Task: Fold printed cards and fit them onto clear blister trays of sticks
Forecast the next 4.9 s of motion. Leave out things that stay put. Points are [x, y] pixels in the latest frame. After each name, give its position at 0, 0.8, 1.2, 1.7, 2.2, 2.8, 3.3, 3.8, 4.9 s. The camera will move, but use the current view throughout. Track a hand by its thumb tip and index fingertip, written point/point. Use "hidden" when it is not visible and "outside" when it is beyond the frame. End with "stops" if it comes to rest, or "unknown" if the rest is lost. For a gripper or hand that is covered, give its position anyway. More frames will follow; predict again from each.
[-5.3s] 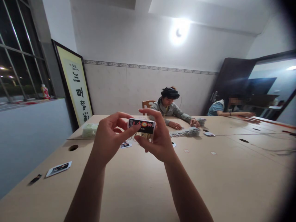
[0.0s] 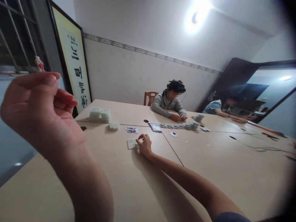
black printed card with white backing: [133, 130] [133, 130] [134, 130] [137, 129] [143, 119] [139, 117] [144, 114] [149, 110] [151, 114]
right hand: [138, 140]/[138, 140] [132, 130]/[133, 127] [135, 127]/[136, 124] [140, 124]/[139, 123] [144, 115]/[145, 112] [145, 120]/[146, 121] [146, 119]/[146, 121] [151, 113]/[151, 117] [150, 118]/[147, 120]

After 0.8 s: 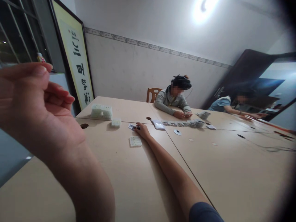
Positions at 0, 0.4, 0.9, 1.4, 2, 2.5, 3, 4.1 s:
black printed card with white backing: [135, 128] [137, 128] [139, 126] [146, 116] [141, 114] [147, 111] [152, 107] [155, 112]
right hand: [134, 127]/[135, 124] [137, 124]/[138, 121] [142, 121]/[141, 120] [146, 113]/[147, 109] [147, 118]/[148, 119] [148, 116]/[149, 119] [153, 111]/[153, 114] [153, 116]/[149, 117]

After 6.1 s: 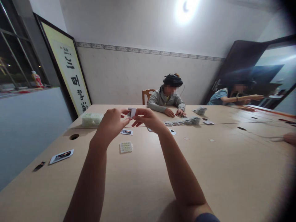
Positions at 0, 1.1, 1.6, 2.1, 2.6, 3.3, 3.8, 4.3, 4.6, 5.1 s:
black printed card with white backing: [131, 113] [131, 116] [132, 117] [134, 118] [135, 118] [135, 119] stops
left hand: [130, 118]/[131, 114] [133, 119]/[135, 126] [135, 118]/[133, 127] [136, 119]/[135, 127] [137, 120]/[136, 128] [140, 127]/[139, 131] [139, 125]/[142, 128] [139, 125]/[140, 131] [140, 126]/[140, 131] [138, 124]/[141, 129]
right hand: [130, 119]/[133, 119] [128, 118]/[132, 119] [130, 115]/[133, 118] [132, 115]/[134, 118] [132, 117]/[137, 119] [133, 119]/[137, 120] [132, 118]/[137, 120] [131, 120]/[139, 122] stops

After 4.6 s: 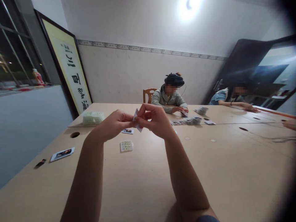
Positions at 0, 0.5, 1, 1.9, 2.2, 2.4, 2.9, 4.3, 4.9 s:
black printed card with white backing: [137, 119] [137, 120] [137, 120] [135, 119] [134, 113] [134, 117] [135, 114] stops
left hand: [141, 125]/[141, 130] [139, 123]/[142, 128] [137, 118]/[136, 121] [135, 116]/[134, 119] [132, 114]/[131, 116] [133, 113]/[131, 115] [132, 113]/[133, 116] [134, 119]/[133, 122] [135, 114]/[131, 117]
right hand: [134, 119]/[141, 120] [135, 119]/[142, 121] [135, 119]/[141, 121] [134, 117]/[141, 121] [135, 118]/[141, 120] [130, 113]/[139, 120] [134, 109]/[134, 116] [131, 121]/[137, 125] [133, 115]/[138, 114]

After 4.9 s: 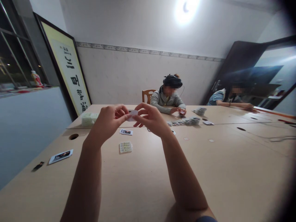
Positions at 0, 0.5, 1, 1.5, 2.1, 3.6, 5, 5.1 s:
black printed card with white backing: [132, 115] [133, 114] [132, 112] [131, 111] [132, 112] [130, 136] [129, 153] [128, 152]
left hand: [133, 115]/[129, 118] [132, 114]/[128, 118] [129, 111]/[124, 116] [130, 110]/[123, 106] [127, 109]/[121, 104] [126, 132]/[124, 130] unknown
right hand: [131, 116]/[135, 115] [131, 114]/[138, 115] [133, 112]/[140, 112] [129, 115]/[135, 117] [132, 114]/[138, 118] [131, 136]/[136, 140] [131, 153]/[133, 151] [131, 153]/[132, 151]

